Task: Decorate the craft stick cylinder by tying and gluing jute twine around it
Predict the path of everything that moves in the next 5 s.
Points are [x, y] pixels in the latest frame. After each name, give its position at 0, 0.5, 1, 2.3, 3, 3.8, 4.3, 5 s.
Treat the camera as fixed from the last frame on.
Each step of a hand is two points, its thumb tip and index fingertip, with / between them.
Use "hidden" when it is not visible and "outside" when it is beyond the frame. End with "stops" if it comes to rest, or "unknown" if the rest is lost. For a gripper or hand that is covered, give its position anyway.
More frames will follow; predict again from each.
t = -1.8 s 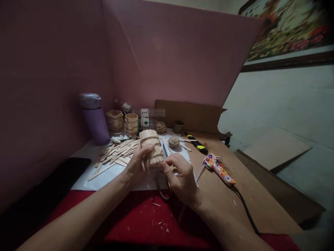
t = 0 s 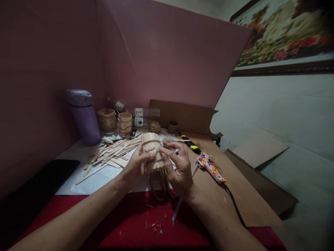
left hand: [159, 155]/[154, 142] [154, 153]/[155, 145] [157, 154]/[159, 147] [154, 146]/[148, 140] [156, 153]/[146, 134] [159, 154]/[145, 134] [156, 145]/[149, 139] [161, 154]/[151, 141]
right hand: [165, 155]/[159, 148] [164, 157]/[157, 149] [169, 154]/[161, 148] [160, 155]/[167, 146] [163, 157]/[168, 142] [157, 160]/[166, 142] [161, 155]/[171, 141] [158, 158]/[168, 142]

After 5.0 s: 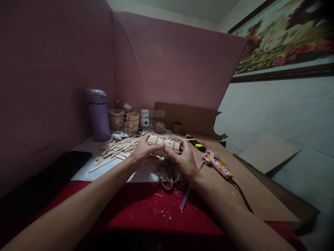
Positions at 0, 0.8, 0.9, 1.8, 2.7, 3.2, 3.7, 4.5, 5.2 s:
left hand: [168, 145]/[158, 136] [168, 146]/[160, 141] [168, 146]/[161, 140] [169, 146]/[161, 141] [159, 136]/[152, 135] [133, 112]/[131, 109] unknown

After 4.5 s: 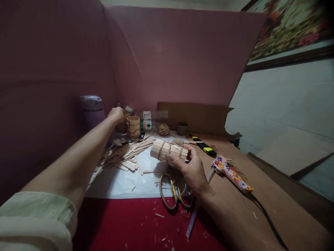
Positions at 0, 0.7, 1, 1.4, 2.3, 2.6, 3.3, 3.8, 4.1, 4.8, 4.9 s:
craft stick cylinder with twine bands: [169, 153] [169, 153] [175, 149] [179, 146] [170, 148] [169, 146] [173, 152] [179, 153] [179, 152] stops
left hand: [128, 118]/[125, 116] [125, 114]/[126, 109] [137, 111]/[133, 103] [160, 140]/[155, 142] [174, 151]/[173, 143] [170, 150]/[171, 145] [175, 152]/[175, 141] [174, 144]/[181, 145] [178, 151]/[182, 143] [179, 157]/[179, 146] [178, 156]/[179, 146]
right hand: [170, 155]/[181, 145] [170, 153]/[181, 145] [177, 150]/[186, 144] [181, 146]/[189, 143] [169, 157]/[185, 142] [187, 152]/[183, 142] [183, 146]/[178, 143] [188, 145]/[178, 142] [189, 145]/[178, 142] unknown

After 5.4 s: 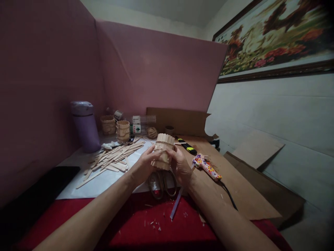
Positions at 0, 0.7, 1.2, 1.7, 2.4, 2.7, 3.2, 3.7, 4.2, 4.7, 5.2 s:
craft stick cylinder with twine bands: [163, 151] [162, 152] [162, 152] [158, 147] stops
left hand: [165, 152]/[166, 146] [164, 150]/[164, 148] [164, 147]/[164, 149] [154, 146]/[161, 145] [153, 146]/[161, 144] [155, 148]/[162, 143] [156, 148]/[163, 144] [157, 148]/[162, 145] [158, 147]/[162, 144] [160, 149]/[160, 143] [162, 150]/[161, 143]
right hand: [166, 147]/[164, 141] [165, 148]/[164, 143] [165, 147]/[163, 144] [174, 140]/[163, 142] [175, 144]/[172, 139] [170, 149]/[164, 143] [168, 150]/[165, 144] [169, 150]/[164, 144] [166, 152]/[160, 148] stops

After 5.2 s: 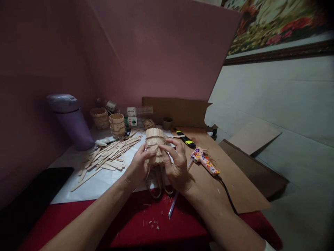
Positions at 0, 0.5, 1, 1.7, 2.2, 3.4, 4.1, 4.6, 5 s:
craft stick cylinder with twine bands: [156, 146] [154, 145] [144, 140] [148, 143] [149, 143] [156, 147] stops
left hand: [159, 151]/[158, 141] [156, 149]/[156, 142] [150, 144]/[143, 136] [152, 145]/[148, 139] [153, 149]/[149, 138] [157, 149]/[157, 142] stops
right hand: [165, 151]/[159, 146] [167, 152]/[163, 151] [140, 174]/[145, 167] [153, 157]/[153, 165] [154, 158]/[153, 168] [162, 149]/[162, 152] [166, 149]/[162, 146] [164, 150]/[160, 150] [164, 150]/[160, 151]

